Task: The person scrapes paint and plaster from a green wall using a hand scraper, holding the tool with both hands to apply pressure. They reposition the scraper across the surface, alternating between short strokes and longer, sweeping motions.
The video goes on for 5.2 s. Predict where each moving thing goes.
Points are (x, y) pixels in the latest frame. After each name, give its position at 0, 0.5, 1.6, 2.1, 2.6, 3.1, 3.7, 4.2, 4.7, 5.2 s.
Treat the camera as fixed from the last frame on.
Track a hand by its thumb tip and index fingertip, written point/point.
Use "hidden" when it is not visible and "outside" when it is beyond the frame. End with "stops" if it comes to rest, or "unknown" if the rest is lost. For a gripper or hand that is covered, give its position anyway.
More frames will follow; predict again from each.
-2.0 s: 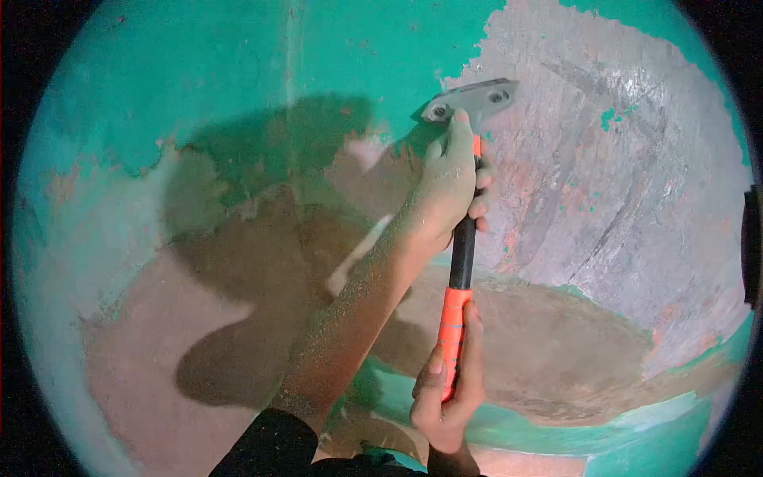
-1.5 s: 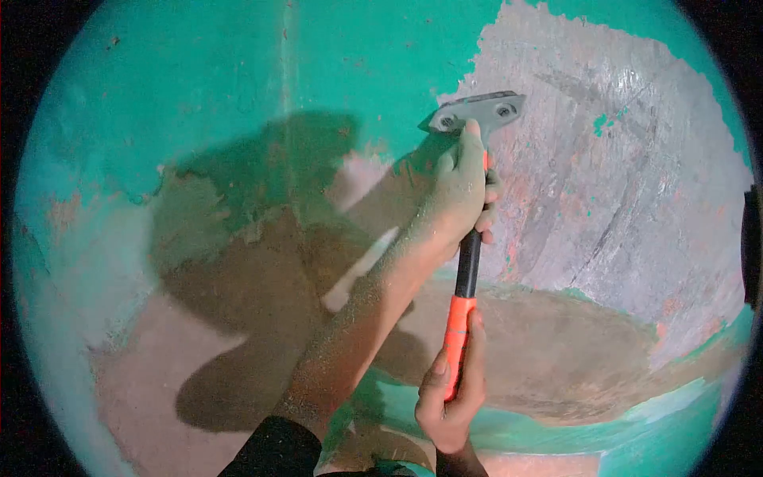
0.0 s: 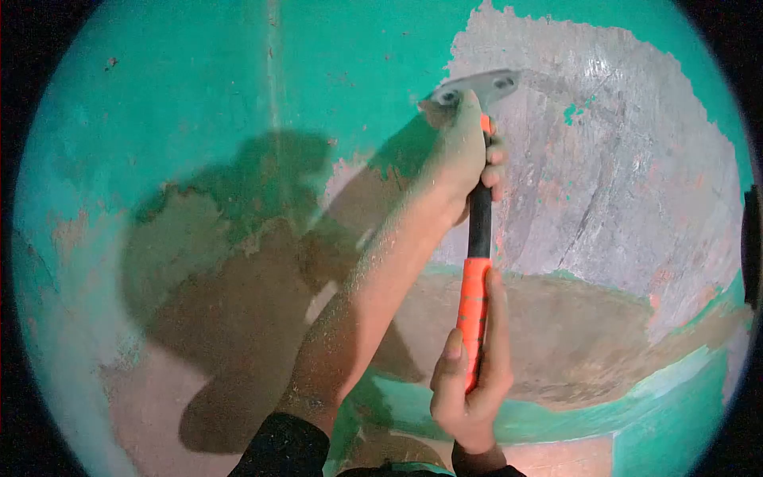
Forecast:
wall scraper with orange and black handle: (480, 227) (478, 218) (498, 173) (498, 197) (526, 146) (521, 108) (528, 101) (499, 219) (474, 257) (455, 247)
left hand: (473, 92)/(498, 131) (465, 87)/(489, 124) (477, 51)/(497, 83) (477, 61)/(499, 96) (493, 32)/(511, 59) (494, 18)/(516, 49) unknown
right hand: (465, 336)/(499, 272) (459, 335)/(497, 269) (489, 305)/(526, 226) (486, 314)/(529, 236) (538, 284)/(561, 203) (538, 248)/(555, 164) (549, 235)/(552, 160) (500, 346)/(528, 271) (459, 350)/(493, 311) (437, 348)/(466, 304)

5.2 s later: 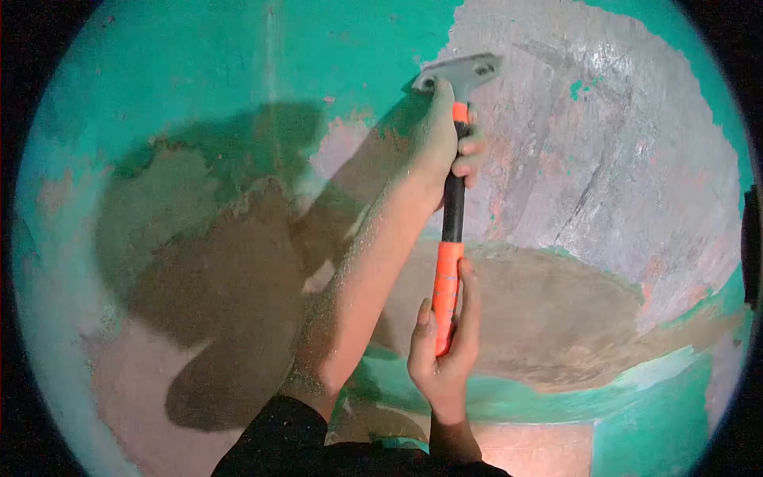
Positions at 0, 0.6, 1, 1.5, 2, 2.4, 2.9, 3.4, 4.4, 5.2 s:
wall scraper with orange and black handle: (454, 207) (435, 202) (438, 208) (449, 197) (460, 173) (465, 182) (475, 157) (475, 168) (490, 122) (527, 98)
left hand: (443, 82)/(474, 121) (434, 72)/(466, 124) (435, 71)/(467, 121) (443, 64)/(475, 111) (448, 36)/(480, 69) (463, 50)/(486, 90) (460, 25)/(491, 61) (465, 33)/(488, 65) (466, 3)/(495, 35) outside/(508, 14)
right hand: (431, 314)/(463, 268) (396, 306)/(446, 254) (399, 310)/(443, 258) (416, 307)/(453, 250) (434, 295)/(470, 238) (426, 297)/(473, 236) (447, 290)/(486, 220) (453, 289)/(489, 219) (471, 257)/(499, 190) (542, 228)/(556, 158)

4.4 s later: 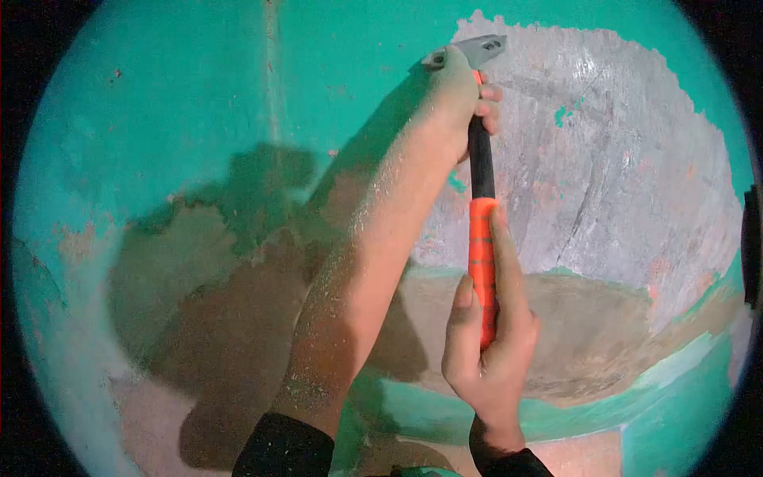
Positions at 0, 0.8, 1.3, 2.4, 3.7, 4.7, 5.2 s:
wall scraper with orange and black handle: (482, 169) (512, 144) (512, 139) (515, 108) (478, 309) (478, 305) (478, 295)
left hand: (450, 51)/(480, 79) (460, 39)/(489, 56) (475, 57)/(490, 73) (477, 14)/(489, 35) (451, 201)/(481, 231) (450, 201)/(484, 235) (446, 186)/(482, 221)
right hand: (474, 295)/(494, 233) (529, 267)/(540, 200) (537, 267)/(546, 193) (547, 239)/(546, 161) (480, 372)/(492, 345) (479, 368)/(492, 338) (475, 373)/(495, 334)

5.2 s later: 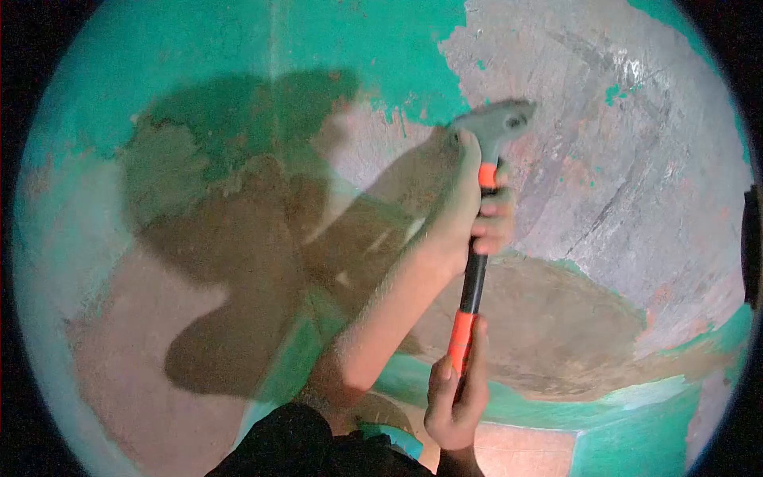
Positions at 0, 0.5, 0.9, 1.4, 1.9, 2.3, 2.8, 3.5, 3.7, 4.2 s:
wall scraper with orange and black handle: (475, 274) (464, 268) (453, 283) (445, 279) (443, 273) (447, 288) (461, 274) (456, 270) (453, 266) (452, 262)
left hand: (462, 132)/(499, 185) (453, 121)/(489, 173) (454, 146)/(484, 195) (446, 145)/(475, 193) (438, 137)/(469, 187) (445, 160)/(474, 209) (442, 141)/(483, 172) (444, 139)/(479, 179) (444, 134)/(480, 175) (447, 124)/(482, 167)
right hand: (450, 365)/(483, 323) (438, 365)/(474, 319) (423, 371)/(460, 327) (417, 363)/(455, 323) (414, 361)/(452, 320) (425, 368)/(458, 331) (447, 362)/(473, 319) (441, 360)/(461, 321) (446, 360)/(461, 322) (440, 355)/(459, 316)

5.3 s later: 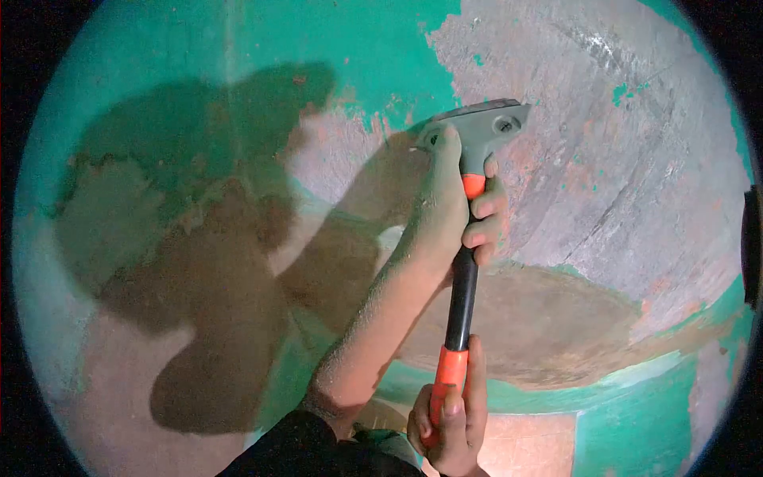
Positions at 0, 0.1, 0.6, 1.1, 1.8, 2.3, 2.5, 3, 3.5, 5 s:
wall scraper with orange and black handle: (463, 296) (462, 309) (466, 291) (470, 294) (475, 304) (480, 306) (476, 314) (476, 322) (477, 319) (492, 318)
left hand: (445, 125)/(492, 173) (450, 145)/(495, 193) (448, 120)/(494, 168) (454, 119)/(499, 168) (460, 137)/(503, 185) (467, 137)/(513, 188) (472, 153)/(511, 205) (476, 169)/(510, 217) (476, 170)/(512, 219) (480, 169)/(519, 216)
right hand: (457, 398)/(469, 343) (455, 397)/(468, 344) (453, 389)/(470, 336) (459, 396)/(472, 339) (468, 395)/(482, 344) (474, 398)/(488, 350) (467, 401)/(477, 352) (465, 396)/(470, 356) (468, 395)/(477, 354) (486, 396)/(493, 355)

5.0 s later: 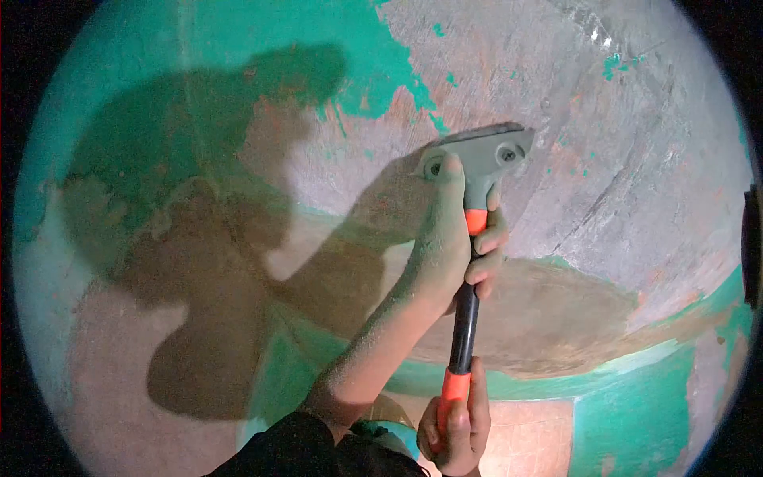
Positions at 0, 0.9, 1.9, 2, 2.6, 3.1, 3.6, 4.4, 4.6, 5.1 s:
wall scraper with orange and black handle: (465, 322) (467, 305) (462, 322) (467, 312) (467, 320) (471, 314) (474, 302) (479, 318) (476, 323) (473, 314)
left hand: (446, 155)/(495, 207) (440, 123)/(493, 182) (442, 150)/(493, 202) (443, 140)/(496, 194) (452, 153)/(503, 203) (452, 150)/(503, 202) (445, 129)/(497, 182) (454, 148)/(504, 200) (456, 158)/(506, 209) (457, 141)/(509, 197)

